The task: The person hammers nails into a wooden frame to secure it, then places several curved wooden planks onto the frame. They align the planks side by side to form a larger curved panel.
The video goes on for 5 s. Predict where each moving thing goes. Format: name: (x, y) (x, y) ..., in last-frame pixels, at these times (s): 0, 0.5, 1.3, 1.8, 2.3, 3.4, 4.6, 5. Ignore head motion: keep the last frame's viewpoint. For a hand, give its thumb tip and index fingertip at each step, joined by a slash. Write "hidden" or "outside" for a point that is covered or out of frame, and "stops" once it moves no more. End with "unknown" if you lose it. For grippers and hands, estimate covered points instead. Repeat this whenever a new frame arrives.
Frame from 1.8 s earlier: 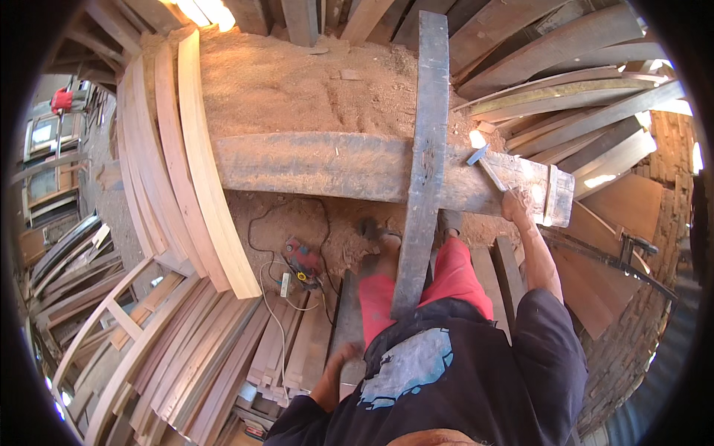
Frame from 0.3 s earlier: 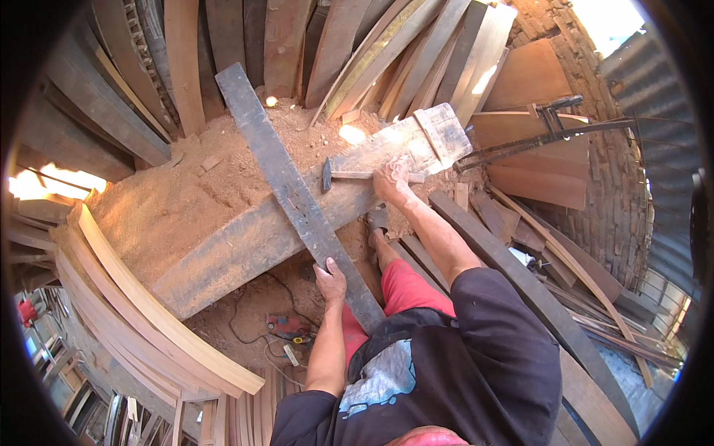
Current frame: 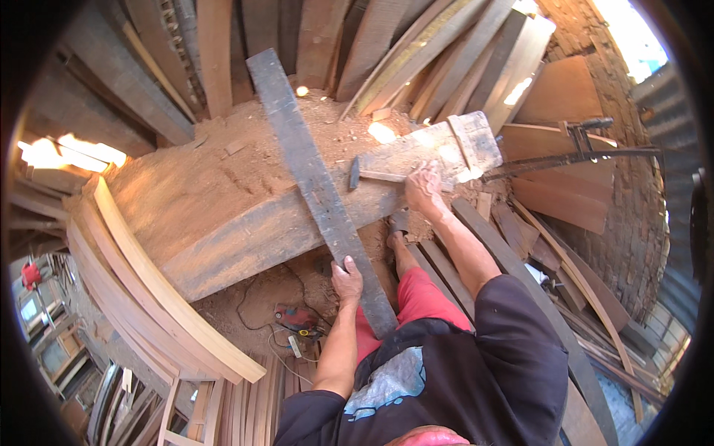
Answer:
wooden-handled hammer: (383, 176) (381, 172) (339, 227) (337, 227) (337, 232) (346, 226) stops
dark blue-grey plank: (319, 192) (335, 187) (322, 206) (319, 207) (308, 209) (315, 195) (334, 181) (334, 181)
left hand: (348, 256)/(342, 259) (355, 250)/(349, 250) (331, 253)/(333, 262) (326, 250)/(327, 254) (315, 247)/(314, 250) (324, 222)/(316, 233) (325, 239)/(319, 241) (368, 308)/(366, 311)
right hand: (417, 187)/(423, 170) (410, 190)/(415, 189) (352, 260)/(362, 246) (352, 259)/(359, 260) (349, 265)/(353, 267) (401, 288)/(400, 286) (347, 328)/(345, 328) (381, 339)/(427, 329)

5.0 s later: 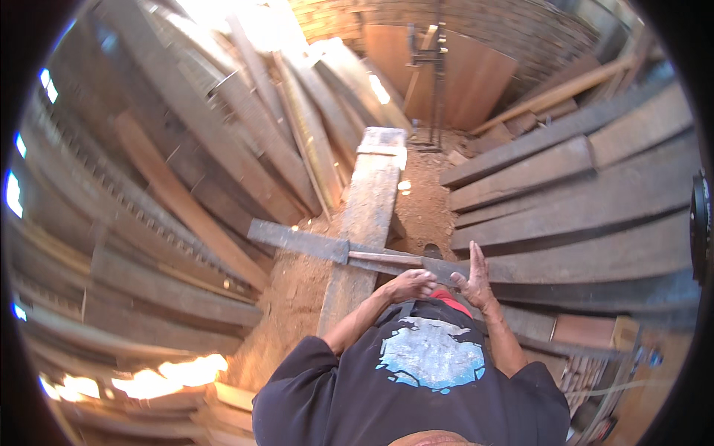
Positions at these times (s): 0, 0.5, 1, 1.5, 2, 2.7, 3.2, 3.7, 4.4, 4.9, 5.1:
wooden-handled hammer: (379, 258) (379, 258) (379, 258) (379, 258) (374, 250) (393, 177) (393, 179) (393, 179) (393, 179) (393, 179) (383, 175)
dark blue-grey plank: (359, 255) (359, 255) (359, 255) (359, 255) (359, 255) (352, 265) (354, 278) (356, 281) (359, 274) (351, 256) (349, 256)
left hand: (429, 276)/(436, 281) (422, 266)/(425, 273) (375, 263)/(384, 272) (351, 320)/(355, 322) (373, 307)/(374, 310) (359, 250)/(336, 259) (348, 266)/(328, 267) (343, 270)/(326, 269) (352, 266)/(332, 268) (363, 251)/(339, 255) (365, 247)/(341, 253)
right hand: (451, 278)/(475, 244) (410, 282)/(418, 239) (377, 257)/(381, 232) (413, 258)/(410, 237) (411, 251)/(412, 242) (415, 202)/(417, 195) (425, 186)/(429, 178) (515, 154)/(522, 142) (524, 148)/(531, 141) (408, 190)/(412, 176) (401, 197)/(409, 186)

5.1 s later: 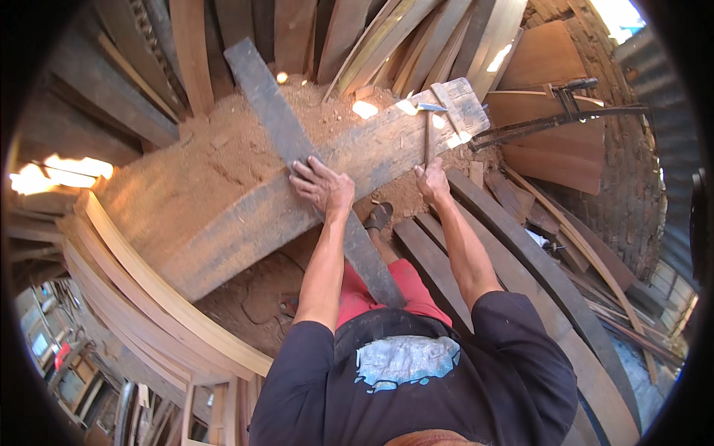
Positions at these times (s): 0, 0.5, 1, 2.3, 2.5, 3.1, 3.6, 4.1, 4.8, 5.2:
wooden-handled hammer: (431, 137) (435, 137) (423, 152) (423, 152) (423, 152) (423, 152) hidden hidden hidden hidden
dark blue-grey plank: (314, 178) (314, 183) (314, 189) (319, 188) (321, 177) (304, 172) (277, 92) stops
left hand: (337, 177)/(307, 160) (343, 175)/(315, 158) (341, 176)/(311, 158) (334, 180)/(312, 161) (335, 179)/(309, 162) (310, 180)/(280, 167) (381, 109)/(366, 101) (485, 137)/(480, 132) (568, 198)/(566, 196) (602, 235)/(600, 229)
right hand: (417, 167)/(434, 165) (423, 167)/(439, 165) (420, 231)/(426, 219) (434, 203)/(438, 201) (429, 177)/(429, 182) (491, 157)/(487, 161) (525, 234)/(520, 241) (590, 264)/(601, 269) (613, 371)/(615, 386) (612, 373)/(609, 383)

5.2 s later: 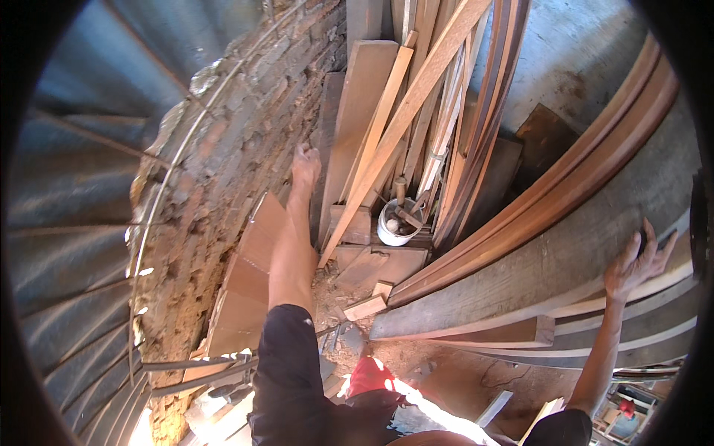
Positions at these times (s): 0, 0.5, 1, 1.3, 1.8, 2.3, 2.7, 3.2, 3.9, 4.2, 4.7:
weathered grey-brown plank: (327, 151) hidden hidden hidden (318, 156) (308, 185) (292, 203) outside (499, 356) (540, 344) (547, 445)
left hand: (315, 148)/(304, 145) (330, 109)/(313, 103) (330, 93)/(324, 79) (325, 91)/(324, 79) (317, 106)/(307, 100) (302, 163)/(290, 156) (260, 196)/(246, 185) unknown
right hand: (639, 235)/(649, 216) (650, 256)/(659, 239) (659, 277)/(662, 265) (660, 270)/(667, 261) unknown

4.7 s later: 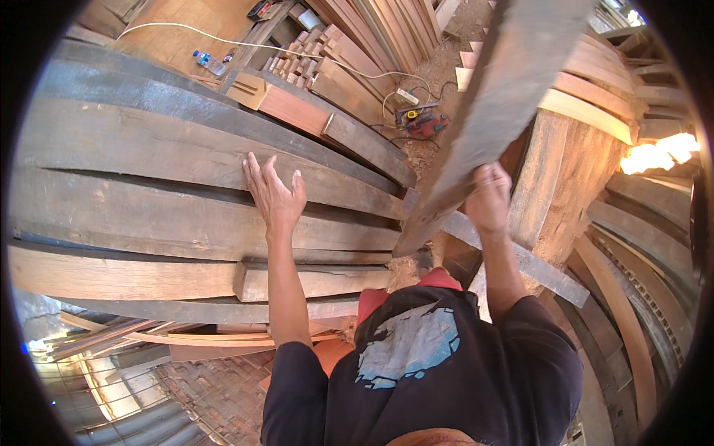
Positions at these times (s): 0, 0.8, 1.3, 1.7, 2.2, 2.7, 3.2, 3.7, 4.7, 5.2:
dark blue-grey plank: (511, 252) (511, 252) (511, 252) (508, 256) (513, 257) (510, 257) (515, 257) (519, 259) (532, 248) (531, 245)
weathered grey-brown plank: (491, 117) (558, 154) (522, 153) (500, 153) (505, 158) (537, 139) (544, 138) (548, 124) (547, 115) (539, 114)
left hand: (295, 176)/(272, 159) (469, 183)/(465, 171) (480, 152)/(470, 149) (466, 150)/(454, 148) (479, 154)/(469, 154) (514, 147)/(519, 124) (521, 155)/(537, 138) (536, 136)/(548, 126) (536, 123)/(550, 113) (537, 122)/(549, 112)
right hand: (485, 166)/(469, 150) (598, 155)/(588, 141) (563, 223)/(555, 224) (516, 249)/(521, 269) (506, 242)/(518, 264) (504, 249)/(516, 266) (502, 252)/(515, 268) (499, 257)/(513, 272) (504, 248)/(517, 264) (504, 249)/(517, 263)

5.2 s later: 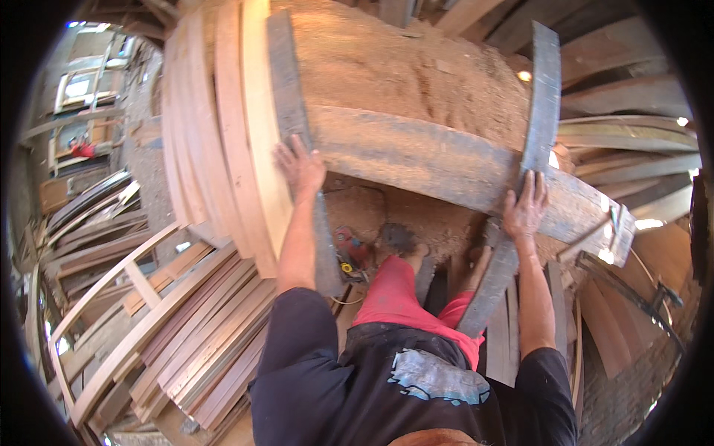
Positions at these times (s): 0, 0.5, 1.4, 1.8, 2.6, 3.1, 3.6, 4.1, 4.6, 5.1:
dark blue-grey plank: (528, 192) (528, 189) (455, 33) stops
weathered grey-brown plank: (301, 162) (299, 153) (296, 135) (296, 135) (296, 135) (296, 135) (296, 135) (296, 135) (296, 135) (295, 125)
reddish plank with dark knots: (236, 136) (236, 136) (260, 135) (273, 133) (243, 133) (246, 132) (236, 125) (223, 131) (214, 132) (214, 132)
left hand: (313, 153)/(290, 137) (325, 153)/(299, 136) (293, 275)/(301, 273) (301, 276)/(309, 273) (298, 279)/(309, 277) (298, 279)/(302, 274) (292, 270)/(304, 269) (270, 256)/(278, 258) (252, 253)/(255, 266) (269, 191)/(286, 196)
right hand: (514, 192)/(531, 172) (519, 193)/(537, 169) (336, 139)/(346, 119) (267, 115)/(277, 101) (253, 97)/(268, 90) (259, 82)/(263, 79) (248, 81)/(255, 78) (232, 86)/(230, 82) (241, 72)/(250, 62) (298, 77)/(309, 75)

